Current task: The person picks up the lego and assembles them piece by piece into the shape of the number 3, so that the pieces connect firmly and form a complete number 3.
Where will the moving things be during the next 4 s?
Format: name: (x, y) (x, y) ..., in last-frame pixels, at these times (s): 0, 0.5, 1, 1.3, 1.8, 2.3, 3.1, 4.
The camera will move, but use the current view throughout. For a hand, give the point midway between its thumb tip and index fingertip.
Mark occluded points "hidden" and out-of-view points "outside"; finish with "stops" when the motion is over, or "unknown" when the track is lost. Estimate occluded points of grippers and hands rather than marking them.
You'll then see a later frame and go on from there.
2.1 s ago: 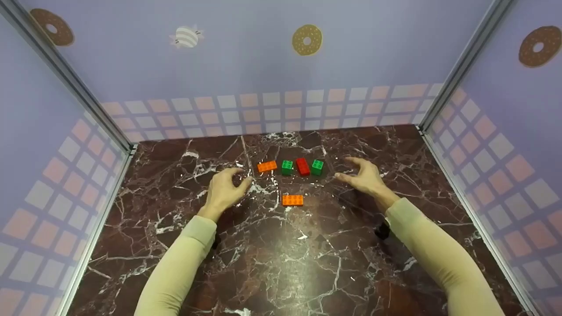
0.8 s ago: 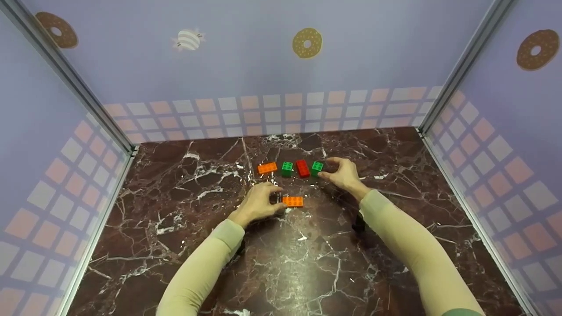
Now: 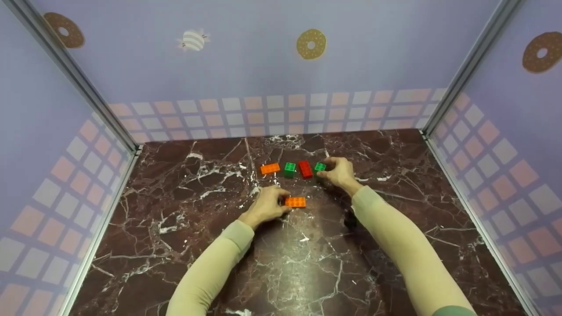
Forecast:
green square lego brick: (320, 169) (320, 169) (320, 170) (319, 170) (318, 171) (316, 174) (314, 178) (307, 186)
right hand: (318, 164) (317, 165) (317, 165) (317, 165) (315, 167) (313, 169) (311, 173) (304, 182)

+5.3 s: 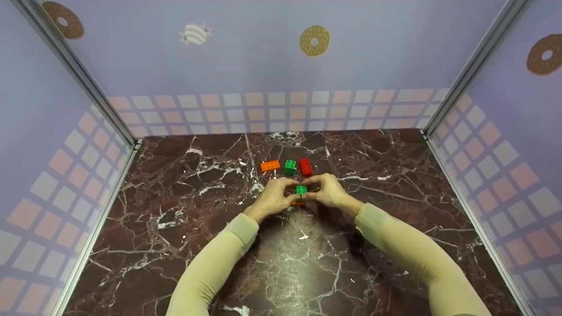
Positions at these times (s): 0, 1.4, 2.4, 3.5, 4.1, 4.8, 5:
right hand: (299, 187) (299, 190) (298, 190) (298, 191) (300, 189) (303, 174) (304, 172)

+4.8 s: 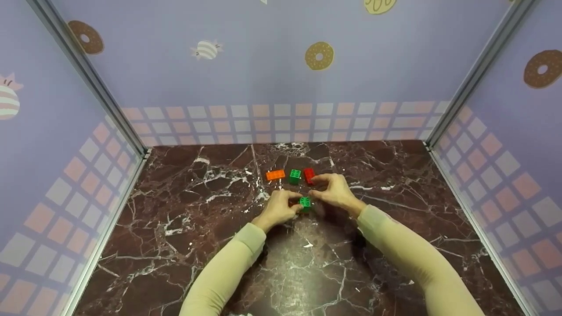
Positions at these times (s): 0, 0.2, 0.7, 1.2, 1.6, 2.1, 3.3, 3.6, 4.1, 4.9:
right hand: (308, 183) (309, 181) (309, 177) (308, 176) (307, 177) (309, 177) (311, 174) stops

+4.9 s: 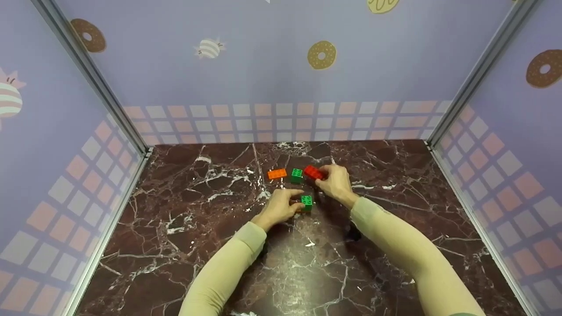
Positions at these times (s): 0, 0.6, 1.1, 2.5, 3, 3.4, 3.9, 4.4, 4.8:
red rectangular lego brick: (313, 172) (311, 176) (310, 178) (306, 188) (304, 190) (302, 193) (300, 195) stops
left hand: (302, 194) (297, 188) (296, 187) (295, 185) (295, 186) (293, 188) (292, 191) stops
right hand: (316, 172) (313, 175) (313, 176) (309, 186) (307, 188) (306, 190) (304, 192) stops

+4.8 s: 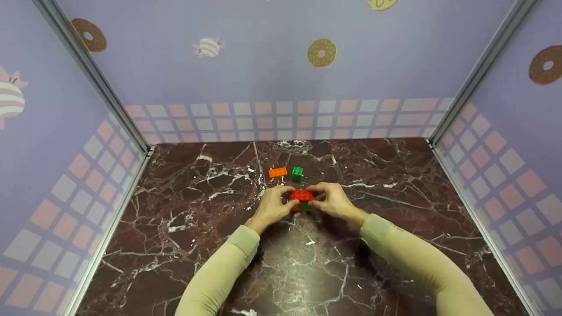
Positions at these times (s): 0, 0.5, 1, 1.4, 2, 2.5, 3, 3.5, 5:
left hand: (294, 193) (293, 193) (293, 193) (294, 193) (292, 186) (289, 176) (291, 167) (293, 166) (293, 170)

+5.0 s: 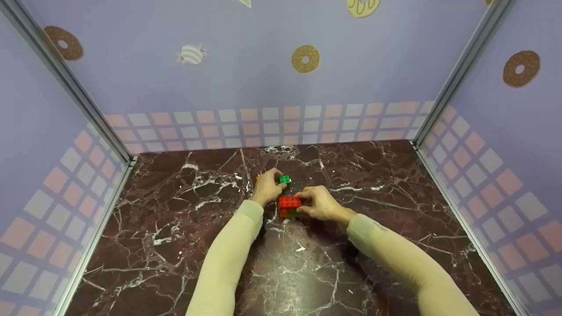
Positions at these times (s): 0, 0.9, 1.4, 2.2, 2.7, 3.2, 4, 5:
green square lego brick: (284, 180) (283, 177) (283, 178) (288, 180) (291, 184) (294, 187) (295, 192) (295, 195)
left hand: (281, 176) (281, 173) (280, 174) (285, 177) (288, 180) (290, 184) (291, 189) (292, 192)
right hand: (293, 201) (292, 201) (293, 200) (293, 185) (293, 182) (293, 185) (295, 190) (295, 194)

